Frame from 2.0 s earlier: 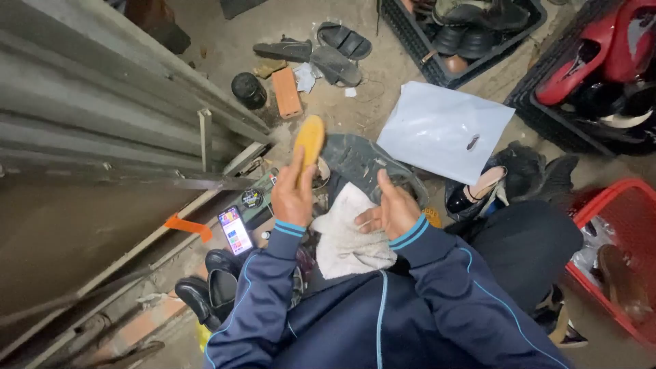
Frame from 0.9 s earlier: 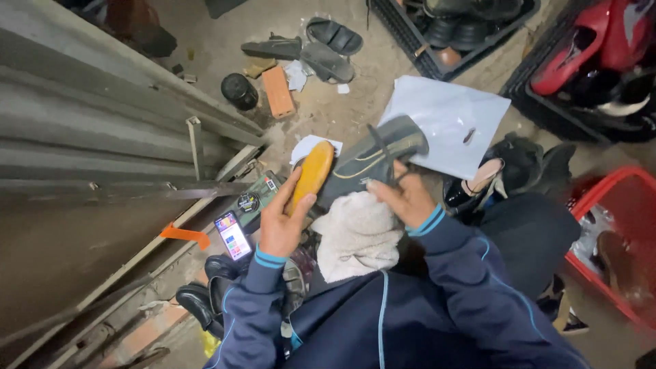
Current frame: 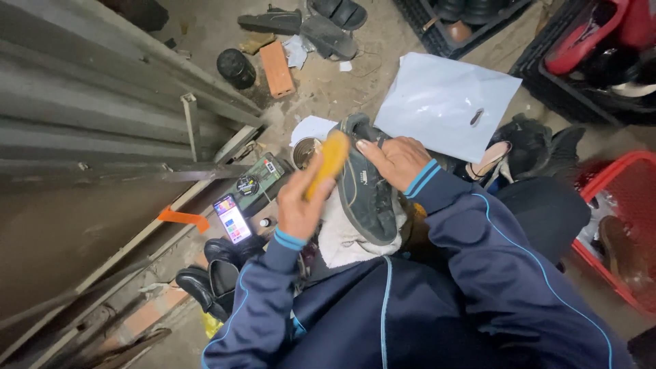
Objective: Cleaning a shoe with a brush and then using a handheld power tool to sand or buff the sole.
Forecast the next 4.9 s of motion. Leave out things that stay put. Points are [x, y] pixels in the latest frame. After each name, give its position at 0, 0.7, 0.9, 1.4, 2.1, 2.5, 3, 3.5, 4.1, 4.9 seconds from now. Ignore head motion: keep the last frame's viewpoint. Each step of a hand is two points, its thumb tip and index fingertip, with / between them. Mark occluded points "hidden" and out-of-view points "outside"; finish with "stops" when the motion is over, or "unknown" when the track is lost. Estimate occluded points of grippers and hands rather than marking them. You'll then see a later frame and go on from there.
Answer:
yellow wooden shoe brush: [328, 163] [327, 152] [321, 148] [332, 153] [319, 160] [340, 168] [335, 159] [311, 140] [327, 150] [351, 154]
dark gray sneaker: [367, 182] [369, 186] [368, 185] [372, 182] [370, 192] [371, 191] [370, 197] [371, 177] [371, 171] [383, 167]
left hand: [329, 182]/[320, 157] [332, 169]/[322, 150] [326, 166]/[313, 139] [334, 172]/[324, 145] [322, 179]/[309, 155] [342, 190]/[331, 165] [335, 179]/[325, 157] [318, 159]/[303, 135] [335, 164]/[317, 141] [354, 176]/[341, 149]
right hand: [364, 139]/[388, 175] [374, 139]/[403, 173] [378, 139]/[395, 173] [449, 133]/[459, 129] [361, 129]/[356, 144] [354, 130]/[348, 141] [353, 124]/[354, 142] [367, 156]/[355, 141] [361, 114]/[350, 132] [369, 94]/[357, 122]

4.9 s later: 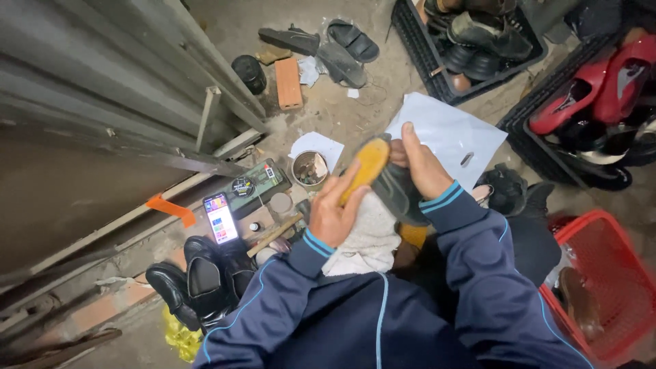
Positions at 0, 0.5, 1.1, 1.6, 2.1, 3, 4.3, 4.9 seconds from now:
yellow wooden shoe brush: [365, 170] [329, 169] [329, 162] [355, 169] [329, 183] [354, 202] [345, 188] [351, 187]
dark gray sneaker: [395, 187] [388, 168] [394, 170] [395, 158] [379, 170] [366, 173] [371, 190] [376, 186]
left hand: [365, 191]/[357, 164] [332, 182]/[325, 159] [327, 179]/[321, 156] [350, 194]/[344, 161] [325, 203]/[322, 177] [348, 221]/[348, 206] [339, 209]/[336, 197] [346, 206]/[349, 182]
right hand: [397, 118]/[372, 143] [376, 187]/[383, 175] [385, 177]/[388, 164] [402, 176]/[396, 163] [361, 210]/[370, 194] [365, 226]/[369, 203] [384, 239]/[375, 218] [393, 236]/[389, 231]

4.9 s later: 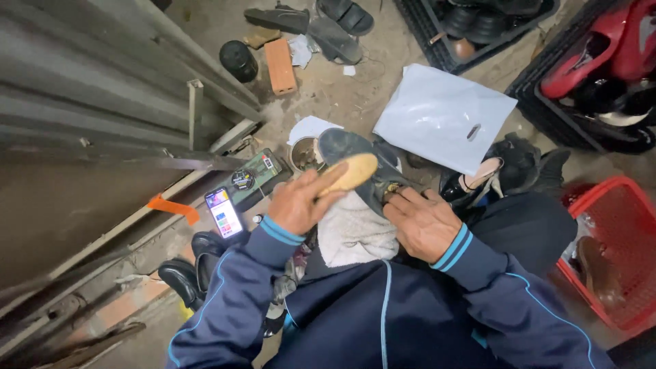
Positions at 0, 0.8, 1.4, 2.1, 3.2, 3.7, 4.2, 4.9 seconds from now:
yellow wooden shoe brush: [346, 174] [355, 166] [350, 166] [344, 165] [335, 164] [328, 168] [353, 169] [333, 160]
dark gray sneaker: [370, 173] [378, 175] [384, 174] [384, 174] [384, 174] [379, 180] [377, 189] [380, 183]
left hand: [343, 195]/[344, 170] [353, 187]/[352, 158] [347, 183]/[345, 155] [341, 182]/[338, 155] [333, 184]/[328, 154] [329, 188]/[322, 155] [347, 189]/[343, 167] [327, 182]/[323, 157]
right hand: [393, 222]/[390, 218] [384, 235]/[385, 207] [407, 196]/[417, 167] [408, 195]/[402, 183] [410, 185]/[401, 182] [382, 192]/[383, 154] [384, 208]/[373, 175] [389, 199]/[396, 163]

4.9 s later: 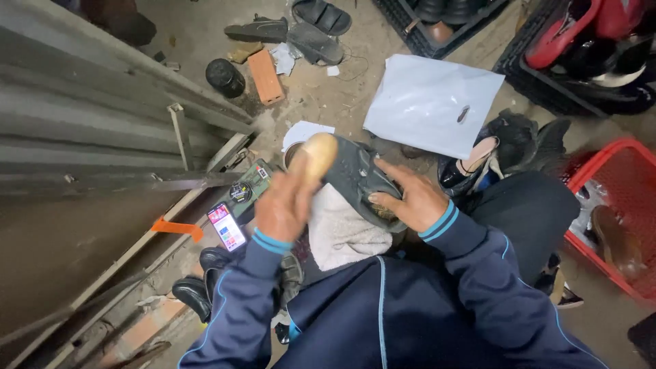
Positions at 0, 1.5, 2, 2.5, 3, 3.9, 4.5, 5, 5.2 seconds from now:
yellow wooden shoe brush: [314, 162] [323, 171] [327, 182] [350, 202] [339, 189] [356, 196] [329, 170] [299, 148] [330, 179]
dark gray sneaker: [354, 179] [354, 175] [348, 184] [345, 177] [353, 183] [370, 173] [361, 183] [341, 195] [345, 190]
left hand: [311, 184]/[304, 160] [324, 190]/[318, 172] [334, 201]/[331, 174] [342, 224]/[343, 201] [335, 210]/[335, 187] [343, 220]/[344, 208] [325, 195]/[322, 171] [303, 166]/[292, 142] [332, 202]/[327, 182]
right hand: [374, 193]/[379, 157] [378, 191]/[365, 143] [363, 193]/[362, 173] [369, 184]/[370, 169] [385, 184]/[375, 170] [399, 157]/[390, 145] [392, 173]/[378, 161] [389, 185]/[362, 179] [385, 185]/[360, 184]

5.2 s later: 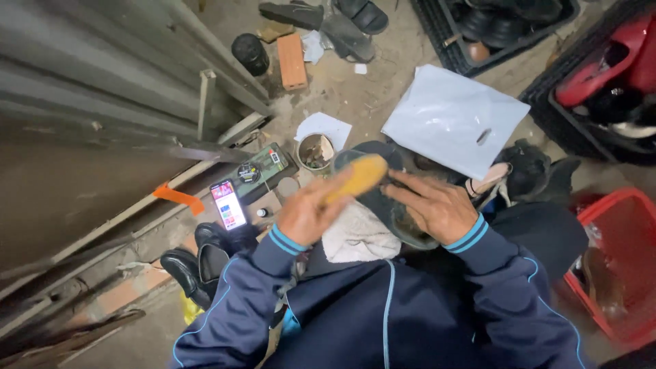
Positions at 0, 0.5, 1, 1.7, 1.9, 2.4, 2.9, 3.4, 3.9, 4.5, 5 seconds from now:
yellow wooden shoe brush: [355, 178] [326, 151] [311, 163] [285, 148] [283, 146] [287, 142] [313, 140] [340, 143] [343, 141] [348, 153] [341, 158]
dark gray sneaker: [385, 193] [384, 198] [376, 198] [364, 180] [364, 180] [367, 180] [373, 159] [381, 164] [380, 158] [392, 163] [396, 170]
left hand: [353, 202]/[351, 181] [345, 176]/[313, 134] [336, 187]/[308, 151] [315, 169]/[296, 142] [310, 167]/[296, 147] [311, 155]/[278, 135] [318, 158]/[307, 133] [343, 162]/[334, 138] [346, 162]/[337, 137] [351, 174]/[341, 158] [344, 181]/[333, 165]
right hand: [409, 194]/[385, 188] [416, 216]/[418, 216] [406, 219]/[406, 214] [379, 186]/[371, 191] [387, 173]/[373, 176] [401, 165]/[391, 169] [405, 126]/[403, 141] [424, 121]/[397, 134] [428, 137]/[403, 151] [390, 148]/[380, 151] [351, 193]/[380, 189]

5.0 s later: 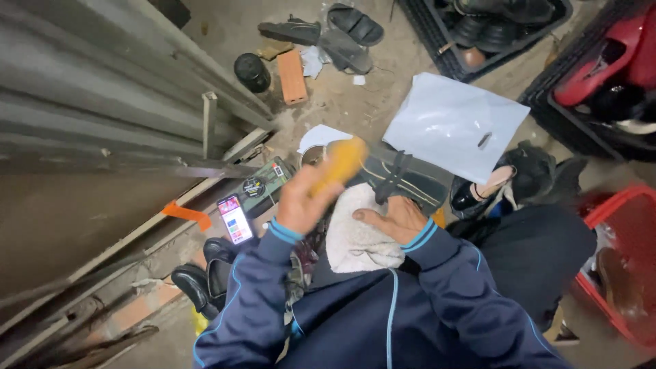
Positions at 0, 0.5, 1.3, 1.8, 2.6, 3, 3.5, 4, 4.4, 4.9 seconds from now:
yellow wooden shoe brush: [339, 166] [324, 154] [319, 159] [372, 195] [382, 183] [379, 176] [373, 184] [370, 164] [338, 143] [347, 159]
dark gray sneaker: [395, 175] [400, 171] [393, 182] [386, 181] [372, 169] [389, 177] [401, 174] [400, 169] [392, 166] [392, 164]
left hand: [343, 189]/[332, 173] [328, 175]/[318, 151] [318, 172]/[310, 153] [368, 220]/[364, 192] [370, 209]/[374, 184] [370, 201]/[365, 186] [372, 205]/[368, 180] [368, 187]/[362, 175] [339, 163]/[330, 139] [347, 179]/[347, 159]
right hand: [351, 200]/[380, 194] [374, 210]/[387, 198] [362, 215]/[374, 213] [354, 206]/[372, 219] [347, 190]/[361, 196] [350, 182]/[362, 188] [370, 198]/[374, 182] [413, 168]/[387, 153] [426, 176]/[409, 166] [427, 170]/[412, 157]

